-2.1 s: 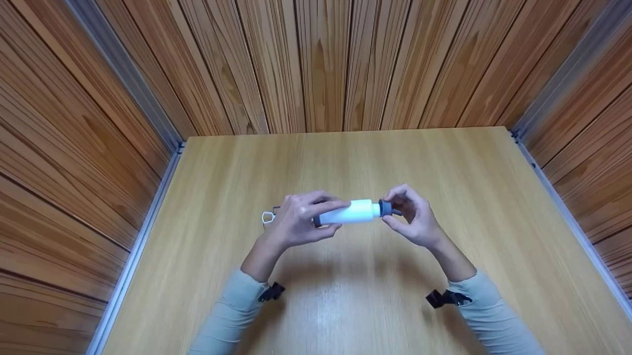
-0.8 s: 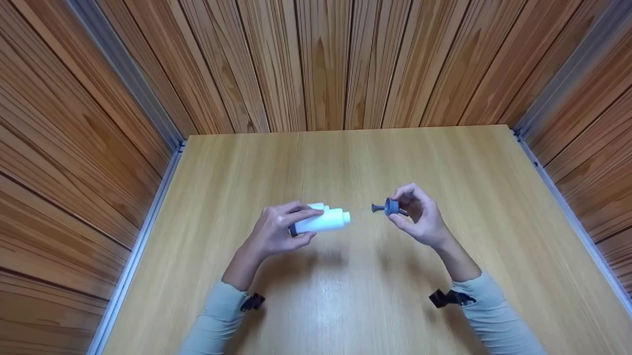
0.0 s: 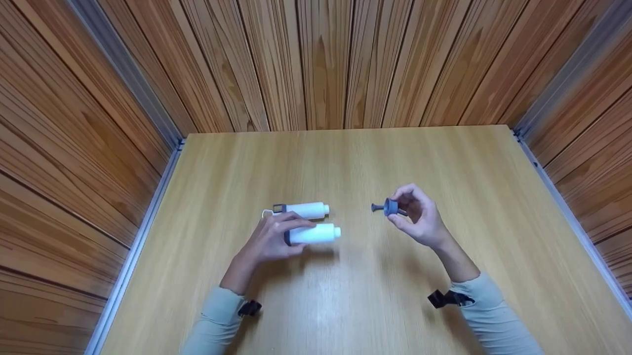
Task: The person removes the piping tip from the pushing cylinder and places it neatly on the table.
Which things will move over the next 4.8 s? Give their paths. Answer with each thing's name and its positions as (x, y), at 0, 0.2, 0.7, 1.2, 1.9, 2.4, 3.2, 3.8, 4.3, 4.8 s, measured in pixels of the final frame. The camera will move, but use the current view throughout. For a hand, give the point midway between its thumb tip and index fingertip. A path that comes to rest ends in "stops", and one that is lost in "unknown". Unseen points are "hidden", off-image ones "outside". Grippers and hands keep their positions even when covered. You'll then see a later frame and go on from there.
gray screw ring: (390, 207) (390, 208) (391, 208) (391, 207) (391, 207) (391, 207) (389, 209) (386, 211) (381, 211) (376, 211)
gray piping tip: (402, 212) (402, 213) (402, 213) (401, 212) (402, 212) (402, 212) (400, 214) (397, 216) (392, 215) (388, 215)
left hand: (314, 236) (314, 238) (311, 242) (312, 247) (310, 247) (309, 245) (310, 239) (312, 232) (320, 226) (332, 221)
right hand: (397, 209) (396, 210) (397, 210) (397, 210) (397, 210) (397, 210) (394, 210) (390, 213) (386, 213) (381, 214)

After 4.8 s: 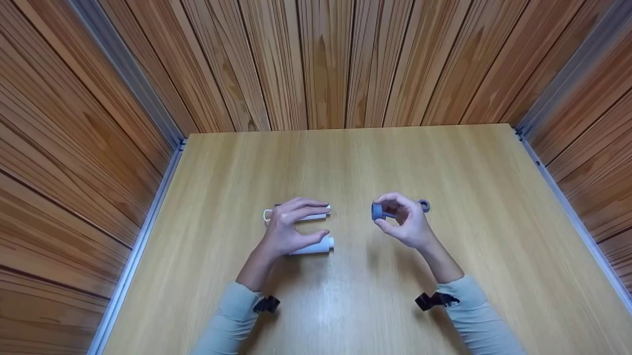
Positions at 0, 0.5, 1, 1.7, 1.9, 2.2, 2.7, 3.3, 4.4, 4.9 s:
gray screw ring: (377, 211) (372, 211) (368, 211) (363, 213) (362, 213) stops
gray piping tip: (389, 215) (384, 215) (380, 215) (373, 217) (372, 217) (371, 217) (371, 216) (370, 215) stops
left hand: (333, 221) (346, 217) (358, 216) stops
right hand: (382, 214) (377, 213) (373, 213) (368, 215) (367, 215) (365, 216) (364, 215) (371, 213) stops

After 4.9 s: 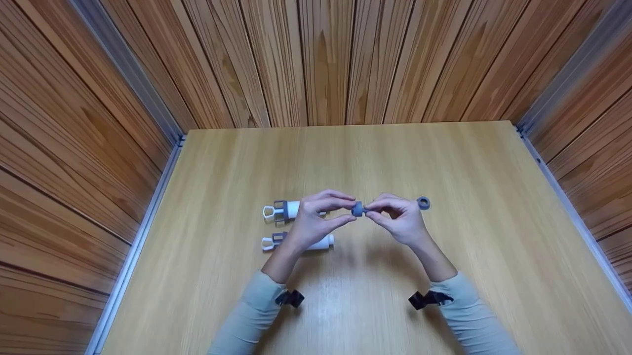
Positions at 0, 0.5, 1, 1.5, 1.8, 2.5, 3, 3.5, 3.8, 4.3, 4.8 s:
gray screw ring: (357, 209) (357, 209) (357, 210) (358, 210) (359, 210) (359, 205) (361, 205) (362, 204) (364, 201) (368, 201) (382, 200)
gray piping tip: (365, 210) (363, 210) (351, 211) (352, 211) (352, 211) (366, 203) (367, 205) (355, 206) (356, 205) (358, 205) (362, 205)
right hand: (372, 213) (369, 213) (368, 212) (369, 211) (369, 210) (370, 203) (369, 207) (370, 206) (372, 203) (376, 203) (390, 202)

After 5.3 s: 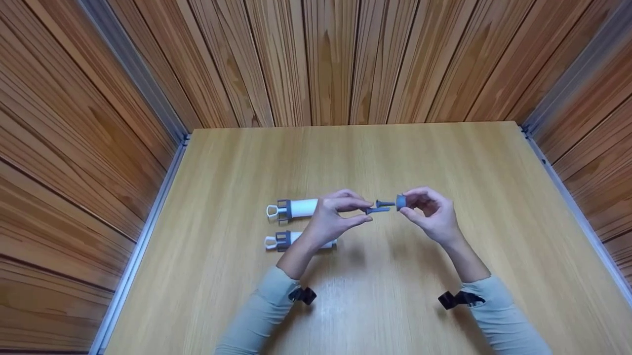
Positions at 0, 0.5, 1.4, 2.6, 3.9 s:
gray screw ring: (401, 202) (418, 208) (437, 215) (433, 228) (433, 236)
gray piping tip: (376, 210) (394, 217) (404, 226) (394, 227) (389, 233)
left hand: (377, 212) (393, 219) (405, 227) (396, 228) (391, 233)
right hand: (408, 205) (425, 211) (445, 219) (440, 229) (437, 237)

